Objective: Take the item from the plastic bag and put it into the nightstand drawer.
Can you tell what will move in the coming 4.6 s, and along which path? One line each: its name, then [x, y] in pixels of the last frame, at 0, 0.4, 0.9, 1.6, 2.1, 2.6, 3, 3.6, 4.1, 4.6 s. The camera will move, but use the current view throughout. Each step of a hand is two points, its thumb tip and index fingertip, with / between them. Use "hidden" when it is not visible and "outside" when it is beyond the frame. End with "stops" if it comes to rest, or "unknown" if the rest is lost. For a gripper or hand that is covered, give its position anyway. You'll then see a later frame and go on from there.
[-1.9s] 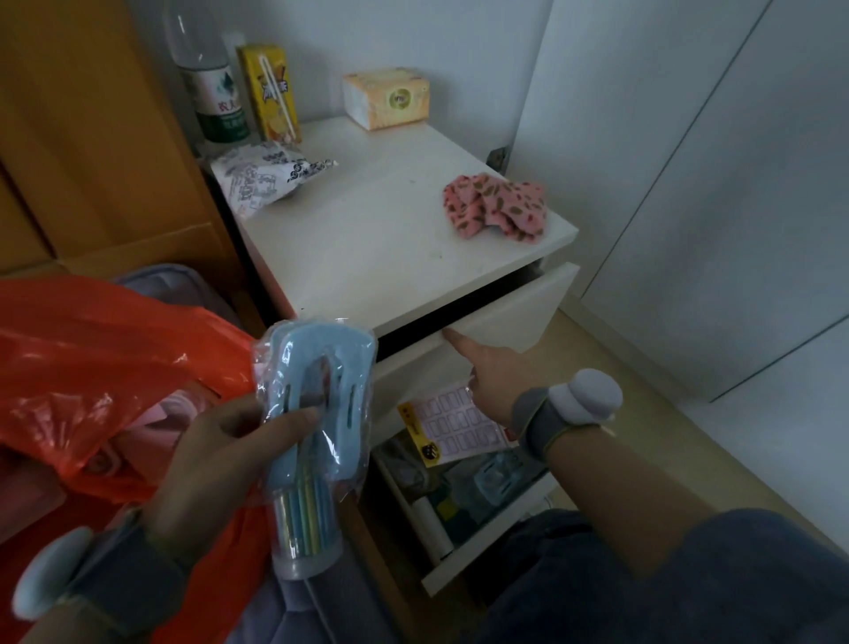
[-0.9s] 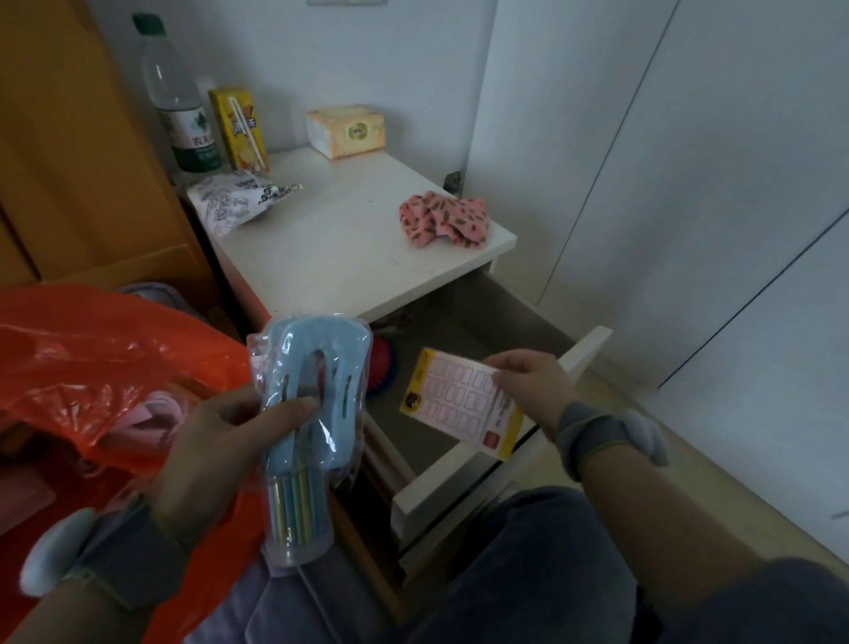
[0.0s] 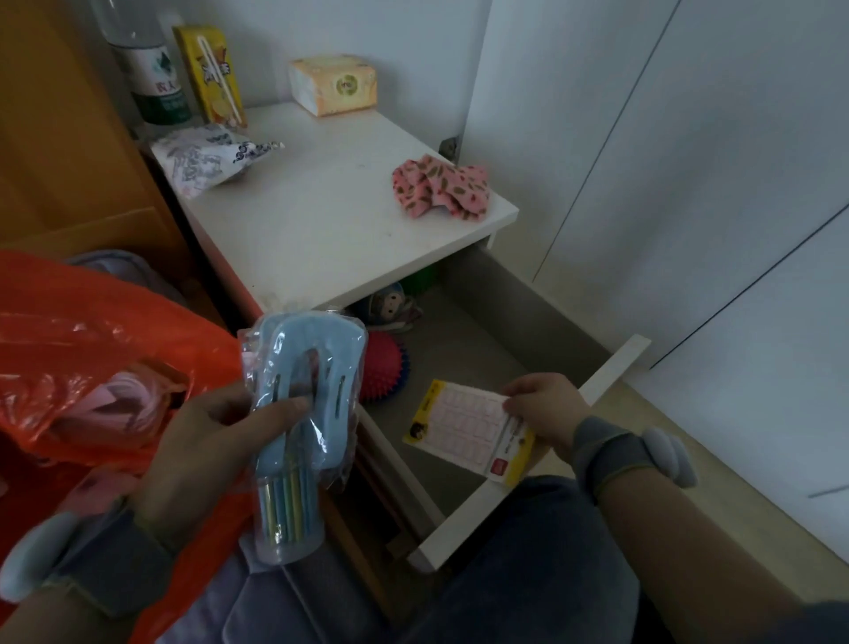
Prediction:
yellow-edged pack of label stickers: [471, 430] [423, 446] [429, 456] stops
large light blue clip in clear wrap: [308, 392] [296, 387] [307, 391] [375, 381] [471, 348] [635, 336] [610, 338] [593, 333] [594, 335] [685, 365]
clear tube of pencils: [287, 497] [283, 486] [289, 490] [333, 481] [415, 428] [501, 308] [477, 321] [469, 305] [459, 314] [485, 315]
left hand: [323, 424]/[320, 391] [295, 411]/[305, 391] [323, 417]/[313, 400] [367, 393]/[366, 390] [460, 322]/[460, 336] [545, 265]/[524, 282] [510, 319]/[509, 316] [469, 322]/[463, 309] [458, 318]/[454, 307] [486, 328]/[486, 315]
right hand: [511, 403]/[499, 399] [448, 420]/[453, 422] [446, 419]/[449, 410] [419, 395]/[405, 376] [509, 361]/[477, 344] [663, 346]/[635, 343] [639, 346]/[618, 342] [619, 339]/[603, 336] [621, 340]/[610, 335] [725, 374]/[710, 364]

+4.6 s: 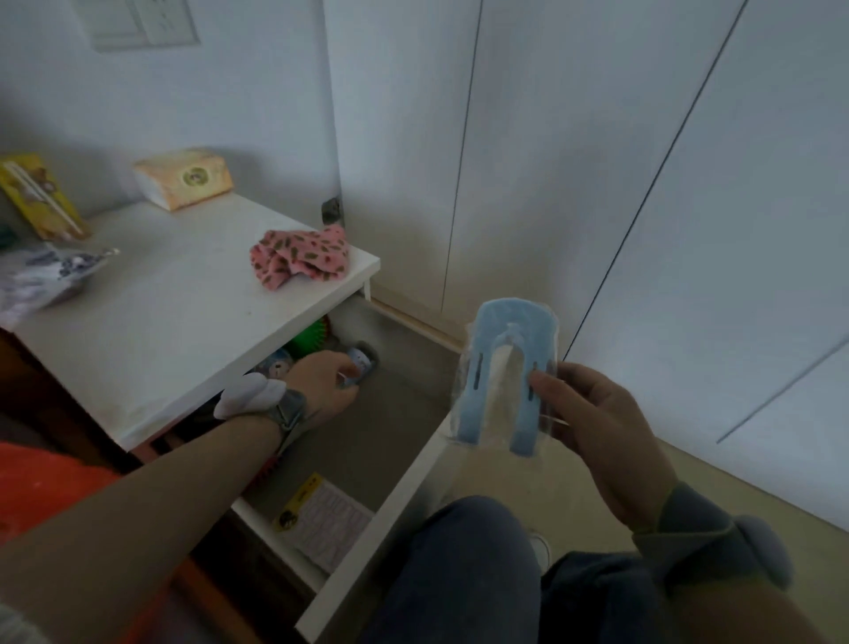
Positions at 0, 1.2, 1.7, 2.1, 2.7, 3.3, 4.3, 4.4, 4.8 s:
white upper nightstand drawer: [365, 445] [383, 443] [340, 430] [318, 399] [286, 383] stops
large light blue clip in clear wrap: [505, 374] [735, 533] [606, 480] [509, 429] [419, 423] [399, 447] [403, 455] [399, 452] [392, 456]
clear tube of pencils: [353, 367] [335, 412] [335, 412] hidden hidden hidden hidden hidden hidden
left hand: [358, 379]/[361, 365] [428, 469]/[436, 437] [363, 422]/[373, 396] [322, 396]/[319, 358] [316, 461]/[317, 443] [311, 501]/[315, 484] [317, 502]/[321, 487] [319, 496]/[321, 482] [319, 463]/[321, 448]
right hand: [534, 375]/[527, 368] [787, 547]/[753, 524] [641, 486]/[621, 474] [530, 431]/[522, 431] [432, 421]/[428, 430] [407, 430]/[409, 428] [415, 444]/[415, 447] [410, 438]/[411, 438] [380, 423]/[381, 425]

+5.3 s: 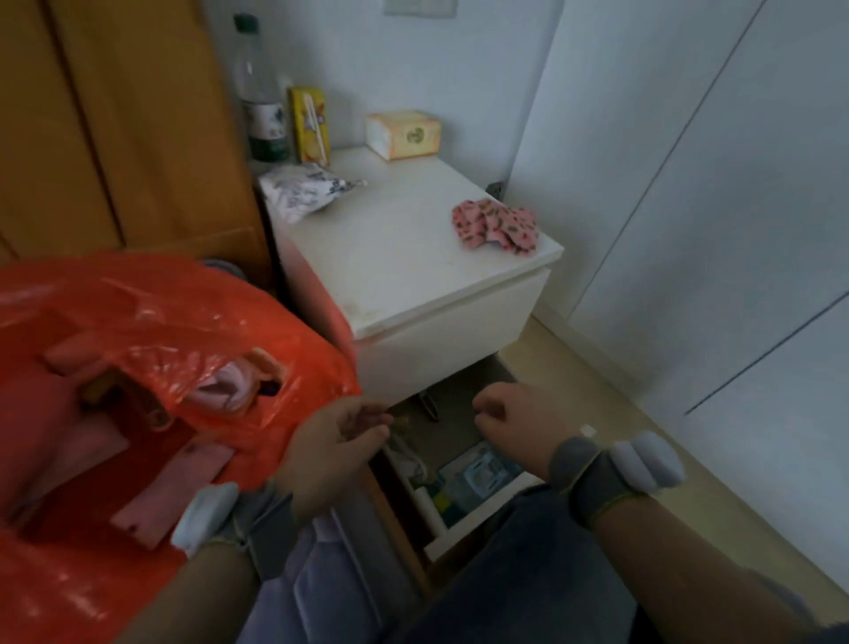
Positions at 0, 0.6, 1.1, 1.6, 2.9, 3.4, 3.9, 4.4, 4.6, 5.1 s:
red plastic bag: [153, 418] [153, 418] [153, 418] [153, 418] [153, 418] [153, 418] [153, 418] [153, 418] [153, 418] [126, 445]
flat white sachet: [172, 491] [172, 491] [173, 483] [129, 459] [95, 418] [128, 366] [104, 436] [56, 501] outside outside
white lint roller with handle: [139, 396] [139, 396] [139, 396] [139, 396] [135, 394] [121, 362] [144, 398] [116, 428] [81, 445] [192, 422]
white cable in yellow pouch: [223, 386] [223, 386] [223, 386] [223, 386] [230, 395] [262, 430] [297, 456] [354, 503] [379, 525] [480, 519]
dark blue utility knife: [269, 388] [269, 388] [269, 388] [269, 388] hidden [254, 368] [281, 385] [340, 422] [375, 444] [525, 438]
left hand: [393, 428]/[394, 407] [186, 500]/[178, 456] [183, 523]/[151, 493] [154, 493]/[143, 477] [147, 423]/[145, 446] [172, 387]/[110, 385] [140, 464]/[127, 481] [104, 528]/[83, 569] [57, 559]/[30, 596] [128, 628]/outside
right hand: [479, 407]/[471, 399] [336, 478]/[324, 462] [251, 474]/[234, 465] [207, 425]/[199, 355] [227, 397]/[236, 385] [262, 423]/[286, 412] [296, 453]/[317, 436] [367, 513]/[380, 497] [402, 553]/[419, 537] [532, 567]/[555, 546]

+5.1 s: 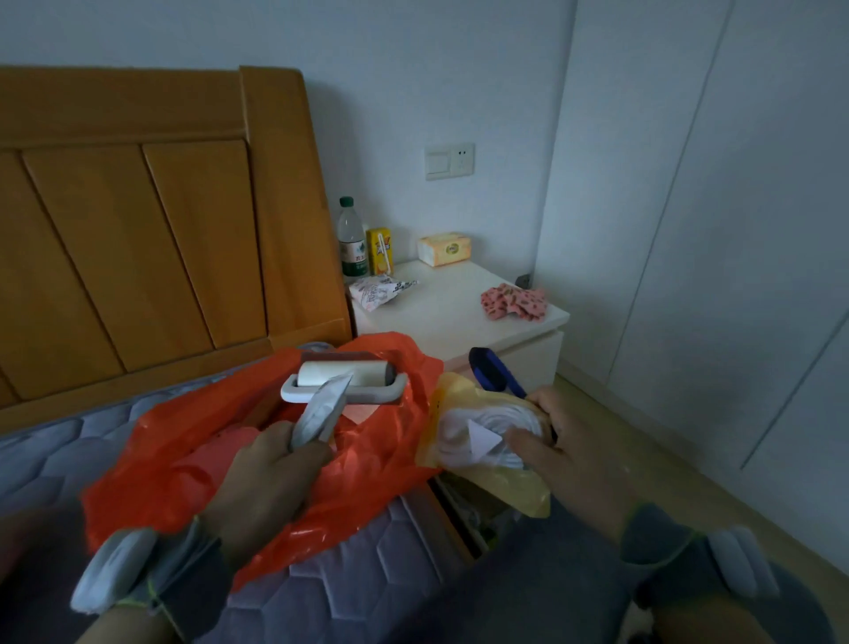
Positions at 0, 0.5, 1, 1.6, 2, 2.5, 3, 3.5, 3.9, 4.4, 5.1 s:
flat white sachet: [321, 410] [283, 426] [354, 418] [480, 377] [530, 396] [526, 441] [511, 460] [512, 440] [517, 451] [504, 475] [502, 465]
white lint roller with handle: [344, 384] [298, 403] [415, 394] [517, 359] [558, 380] [546, 423] [526, 442] [524, 427] [523, 432] [523, 444] [526, 444]
white cable in yellow pouch: [487, 438] [468, 397] [535, 383] [646, 394] [686, 420] [652, 444] [627, 441] [625, 442] [619, 438] [610, 439] [602, 442]
dark blue utility knife: [496, 374] [501, 350] [566, 340] [691, 361] [727, 400] [685, 433] [651, 431] [649, 432] [640, 428] [631, 428] [622, 430]
left hand: [336, 436]/[318, 459] [278, 456]/[270, 471] [358, 462]/[344, 461] [472, 411]/[466, 416] [533, 421]/[528, 424] [529, 459]/[522, 462] [517, 476]/[513, 487] [523, 453]/[524, 460] [531, 465]/[530, 469] [504, 487]/[499, 481] [495, 469]/[490, 467]
right hand: [501, 427]/[512, 420] [487, 388]/[500, 391] [553, 372]/[561, 367] [675, 393]/[688, 392] [708, 422]/[718, 429] [669, 441]/[678, 451] [639, 436]/[647, 447] [636, 434]/[640, 443] [628, 433]/[632, 438] [618, 432]/[623, 439] [611, 433]/[617, 441]

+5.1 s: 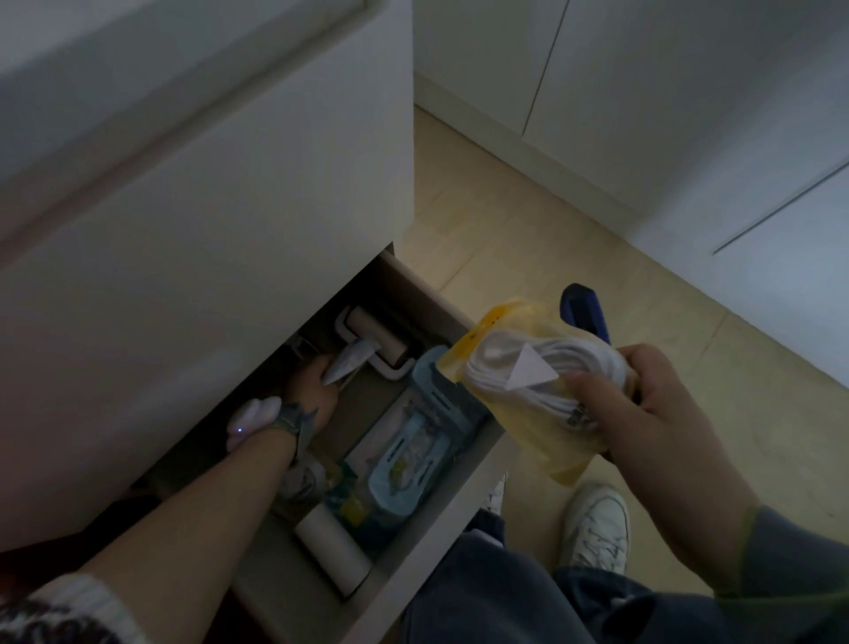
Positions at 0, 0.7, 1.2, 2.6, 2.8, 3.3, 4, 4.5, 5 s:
flat white sachet: [348, 361] [314, 394] [271, 402] [332, 432] [319, 418] [326, 411] [70, 491] outside outside
white cable in yellow pouch: [537, 376] [435, 411] [414, 424] [360, 413] stops
dark blue utility knife: [584, 315] [466, 344] [499, 376] [517, 383] [512, 382] [491, 370] [610, 602] hidden hidden
left hand: [332, 381]/[328, 367] [336, 421]/[351, 440] [346, 436]/[349, 435] [318, 455]/[302, 447] [317, 446]/[304, 449] [328, 437]/[325, 429] outside unknown
right hand: [564, 361]/[575, 371] [459, 403]/[473, 403] [468, 409]/[483, 402] [507, 410]/[505, 393] [509, 411]/[503, 394] [501, 406]/[494, 385] outside/[614, 578] unknown

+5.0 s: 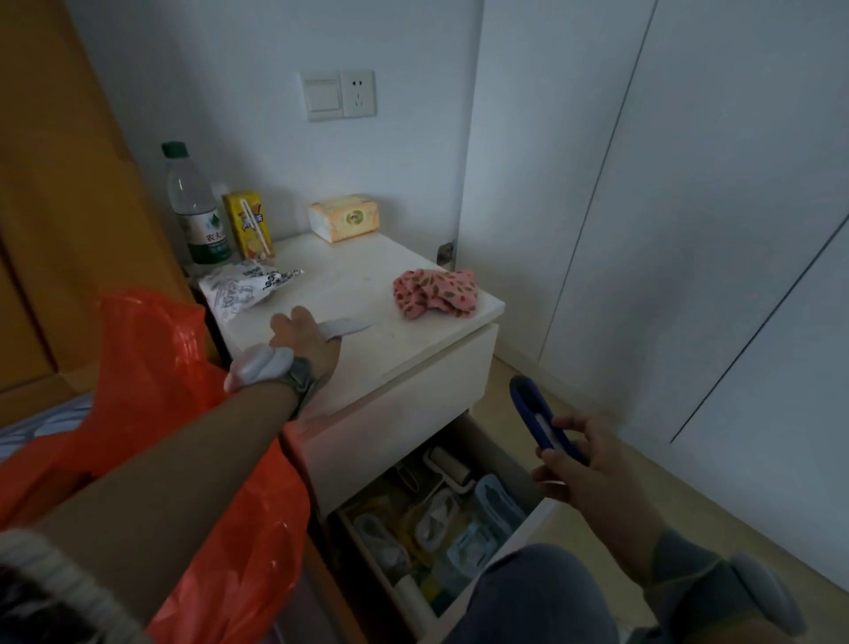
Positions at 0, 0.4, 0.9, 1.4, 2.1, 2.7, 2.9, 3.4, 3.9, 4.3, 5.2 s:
white upper nightstand drawer: [402, 414] [402, 414] [408, 398] [420, 410] [464, 470] stops
flat white sachet: [340, 328] [340, 347] stops
dark blue utility knife: [544, 420] [527, 422] [547, 423] [550, 424] [555, 432] [508, 417] [495, 429] [491, 418] [481, 423] [484, 419] [463, 440]
left hand: [340, 328]/[302, 324] [394, 417]/[391, 404] [389, 449]/[363, 402] [401, 453]/[374, 413] [419, 466]/[422, 495] [423, 450]/[423, 455] [427, 455]/[428, 462] [435, 453]/[439, 461] [434, 454]/[438, 463] [433, 455]/[438, 463] [356, 558]/[373, 545]
right hand: [542, 449]/[541, 423] [526, 449]/[525, 425] [549, 448]/[549, 424] [549, 450]/[552, 426] [556, 455]/[558, 431] [513, 425]/[513, 412] [509, 437]/[509, 429] [519, 426]/[519, 423] [497, 450]/[490, 432] [497, 446]/[491, 430] [480, 461]/[470, 446]

